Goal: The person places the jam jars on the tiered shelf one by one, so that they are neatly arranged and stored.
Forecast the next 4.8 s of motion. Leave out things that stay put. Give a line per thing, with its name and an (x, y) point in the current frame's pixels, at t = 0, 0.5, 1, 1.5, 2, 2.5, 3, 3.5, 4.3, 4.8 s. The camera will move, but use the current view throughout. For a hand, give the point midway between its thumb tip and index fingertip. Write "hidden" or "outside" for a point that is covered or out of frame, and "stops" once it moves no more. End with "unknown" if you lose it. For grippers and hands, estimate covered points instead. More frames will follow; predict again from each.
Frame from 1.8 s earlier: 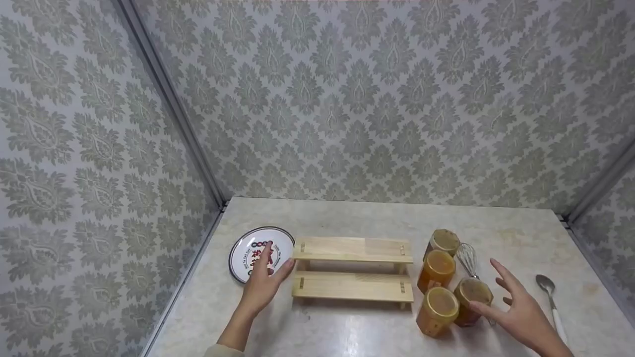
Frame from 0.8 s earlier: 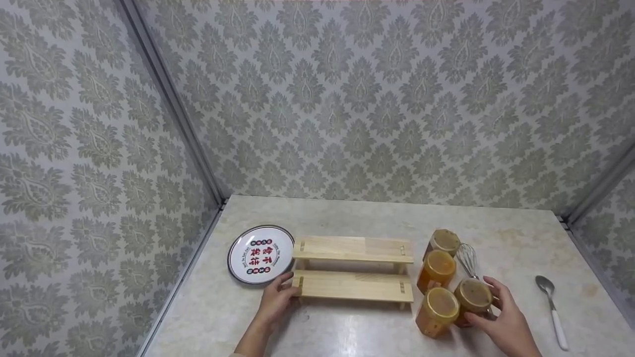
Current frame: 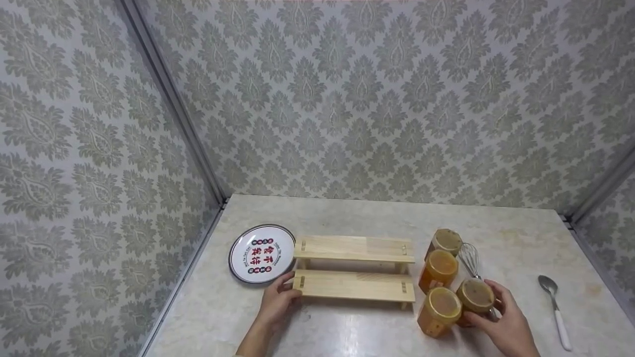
dark amber jam jar with red label: (474, 301) (475, 302) (480, 303) (494, 293) (499, 280) (482, 260) (445, 245) (402, 236) (346, 230) (332, 232)
right hand: (467, 290) (468, 291) (474, 291) (491, 281) (498, 268) (482, 246) (444, 233) (399, 226) (341, 221) (325, 224)

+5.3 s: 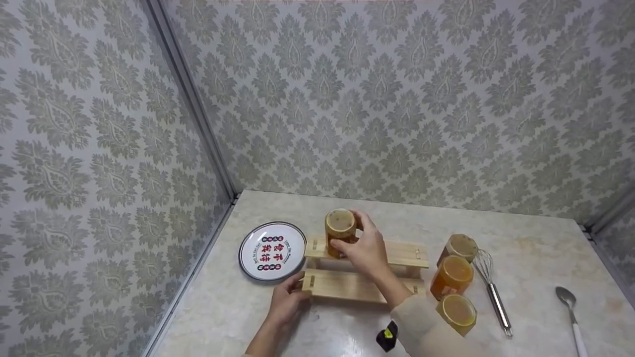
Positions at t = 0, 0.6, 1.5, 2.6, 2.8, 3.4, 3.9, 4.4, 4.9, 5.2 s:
right hand: (336, 224) (338, 223) (374, 240) (449, 291) (449, 300) (447, 306) (447, 306) (448, 307) (454, 299) (455, 293)

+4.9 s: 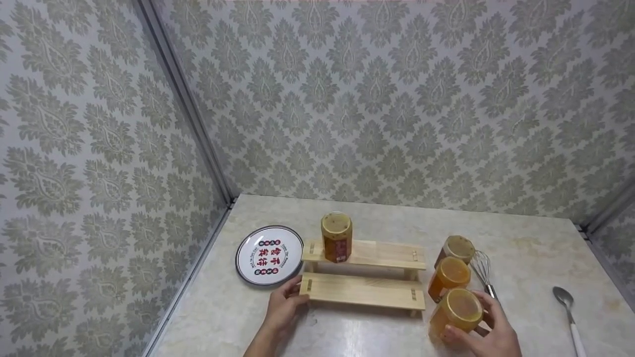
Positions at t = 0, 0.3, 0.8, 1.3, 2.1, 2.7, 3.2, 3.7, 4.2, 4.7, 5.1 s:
golden yellow jam jar: (456, 315) (457, 308) (454, 292) (435, 271) (406, 246) (394, 240) stops
right hand: (451, 301) (453, 295) (451, 277) (431, 259) (402, 237) (391, 231) (387, 229) (386, 229) (388, 228) (403, 232) (426, 237)

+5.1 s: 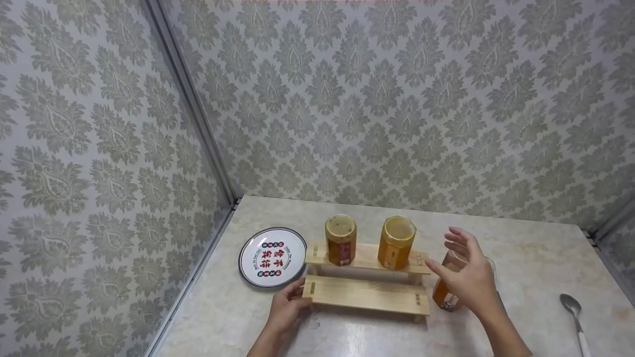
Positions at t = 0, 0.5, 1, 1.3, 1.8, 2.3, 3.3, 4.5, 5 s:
orange jam jar with white label: (447, 294) (447, 294) (447, 294) (447, 294) (458, 286) (456, 287) (459, 288) (423, 286) (390, 286)
right hand: (432, 242) (458, 254) (461, 265) (456, 271) (449, 275) (451, 276) (454, 275) (416, 274) (385, 276)

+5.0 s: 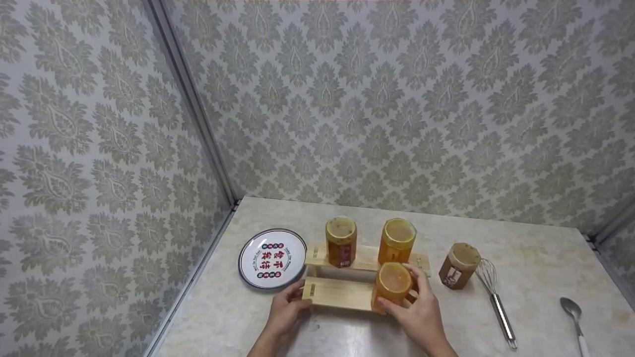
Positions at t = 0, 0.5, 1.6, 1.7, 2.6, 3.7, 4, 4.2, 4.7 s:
orange jam jar with white label: (391, 288) (363, 283) (342, 282) stops
right hand: (385, 278) (356, 275) (332, 275) (333, 275) (335, 273) (386, 276) (416, 270) (436, 264) (461, 250)

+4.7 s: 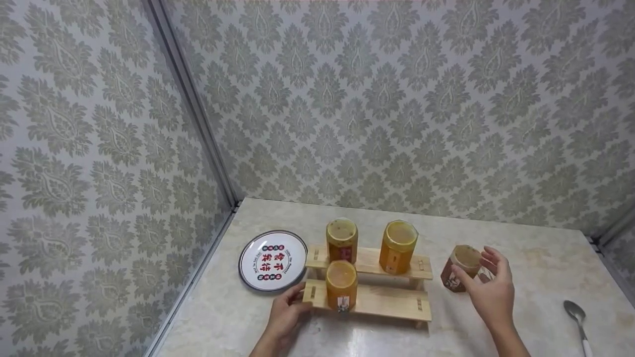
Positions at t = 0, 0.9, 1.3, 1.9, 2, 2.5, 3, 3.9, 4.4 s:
brown jam jar: (461, 269) (462, 268) (461, 268) (462, 269) (463, 269) (466, 274) (469, 279) (438, 289) (416, 291)
right hand: (464, 252) (459, 257) (457, 257) (457, 258) (458, 259) (460, 263) (463, 267) (430, 278) (409, 277)

